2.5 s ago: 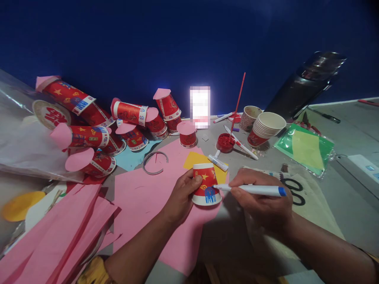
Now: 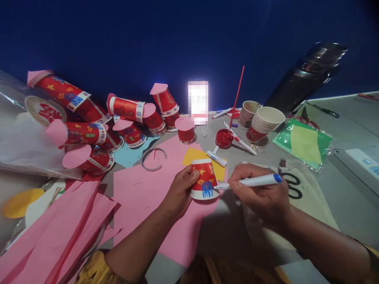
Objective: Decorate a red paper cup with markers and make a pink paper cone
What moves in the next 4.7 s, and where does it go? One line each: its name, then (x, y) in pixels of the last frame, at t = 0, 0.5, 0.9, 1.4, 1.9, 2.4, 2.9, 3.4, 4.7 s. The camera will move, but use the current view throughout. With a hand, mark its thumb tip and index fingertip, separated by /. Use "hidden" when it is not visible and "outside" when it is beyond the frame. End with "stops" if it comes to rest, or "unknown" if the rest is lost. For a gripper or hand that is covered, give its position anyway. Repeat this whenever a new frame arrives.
white marker with blue end: (248, 182) (244, 185) (247, 180) (244, 188) (243, 190) (245, 190) (241, 185) (240, 184) (225, 159)
left hand: (201, 170)/(207, 169) (201, 170)/(207, 168) (201, 170)/(208, 167) (204, 172)/(207, 167) (205, 171)/(207, 168) (203, 171)/(207, 167) (202, 169)/(207, 166) (203, 170)/(208, 167) (196, 164)/(199, 156)
right hand: (231, 181)/(230, 189) (229, 185)/(229, 193) (231, 178)/(229, 183) (227, 184)/(225, 189) (226, 188)/(224, 193) (228, 190)/(227, 196) (226, 186)/(228, 191) (225, 186)/(227, 191) (216, 203)/(215, 150)

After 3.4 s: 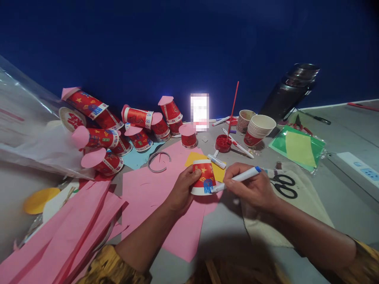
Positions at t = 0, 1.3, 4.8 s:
red paper cup with blue drawings: (203, 177) (202, 173) (207, 184)
white marker with blue end: (236, 180) (223, 159) (223, 173)
left hand: (204, 168)/(208, 167) (198, 164)/(200, 158) (170, 254)/(174, 203)
right hand: (223, 181)/(225, 186) (216, 198)/(214, 151) (215, 213)/(215, 161)

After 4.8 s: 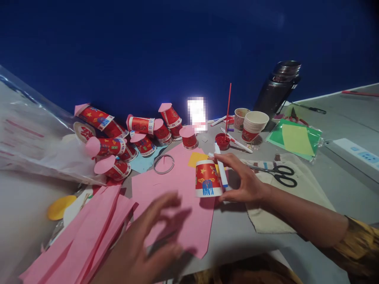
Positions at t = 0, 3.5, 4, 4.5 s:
red paper cup with blue drawings: (207, 178) (204, 169) (205, 177) (208, 174)
right hand: (217, 204)/(213, 156) (208, 195)/(205, 155) (215, 207)/(210, 155) (221, 203)/(214, 150)

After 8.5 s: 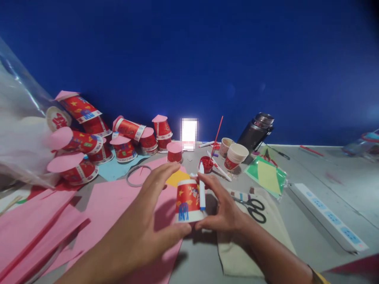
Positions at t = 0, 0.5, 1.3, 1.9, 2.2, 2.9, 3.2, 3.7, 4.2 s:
red paper cup with blue drawings: (189, 201) (189, 199) (179, 192) (180, 194) (181, 195) (181, 195) (181, 195) (181, 194) (182, 189)
white marker with blue end: (202, 187) (201, 186) (223, 192) (212, 206) (210, 207) (210, 207) (210, 207) (218, 199) (219, 198)
left hand: (184, 219)/(178, 171) (184, 224)/(182, 182) (174, 210)/(176, 177) (181, 210)/(177, 178) (181, 210)/(177, 178) (178, 211)/(177, 178) (181, 212)/(178, 179) (179, 212)/(177, 178) (180, 207)/(175, 175)
right hand: (193, 237)/(197, 175) (193, 229)/(196, 173) (217, 194)/(207, 189) (200, 206)/(197, 207) (199, 207)/(196, 208) (200, 208)/(197, 209) (200, 207)/(197, 210) (206, 199)/(204, 200) (208, 199)/(205, 197)

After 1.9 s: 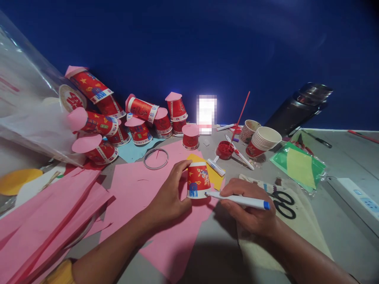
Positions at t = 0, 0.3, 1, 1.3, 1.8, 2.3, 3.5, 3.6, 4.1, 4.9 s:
white marker with blue end: (238, 200) (236, 200) (236, 200) (236, 200) (245, 192) (248, 192) (246, 192) (247, 191) (238, 192) (240, 201)
right hand: (223, 198)/(220, 199) (222, 199)/(218, 200) (223, 199)/(220, 201) (223, 199)/(219, 201) (230, 190)/(227, 191) (233, 191)/(230, 189) (234, 191)/(229, 194) (236, 190)/(229, 190) (222, 190)/(222, 183) (224, 198)/(217, 190)

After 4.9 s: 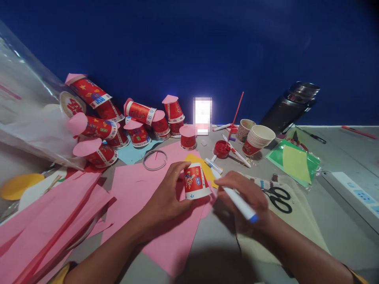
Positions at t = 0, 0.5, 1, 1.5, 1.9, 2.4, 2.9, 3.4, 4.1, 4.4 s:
white marker with blue end: (234, 196) (232, 196) (230, 197) (229, 196) (238, 190) (236, 192) (237, 194) (239, 185) (218, 203) (236, 198)
right hand: (220, 193)/(212, 186) (218, 196)/(214, 198) (216, 197)/(214, 200) (218, 196)/(215, 200) (225, 188)/(223, 194) (225, 193)/(220, 194) (226, 194)/(221, 195) (224, 186)/(220, 180) (214, 199)/(207, 194) (222, 197)/(216, 196)

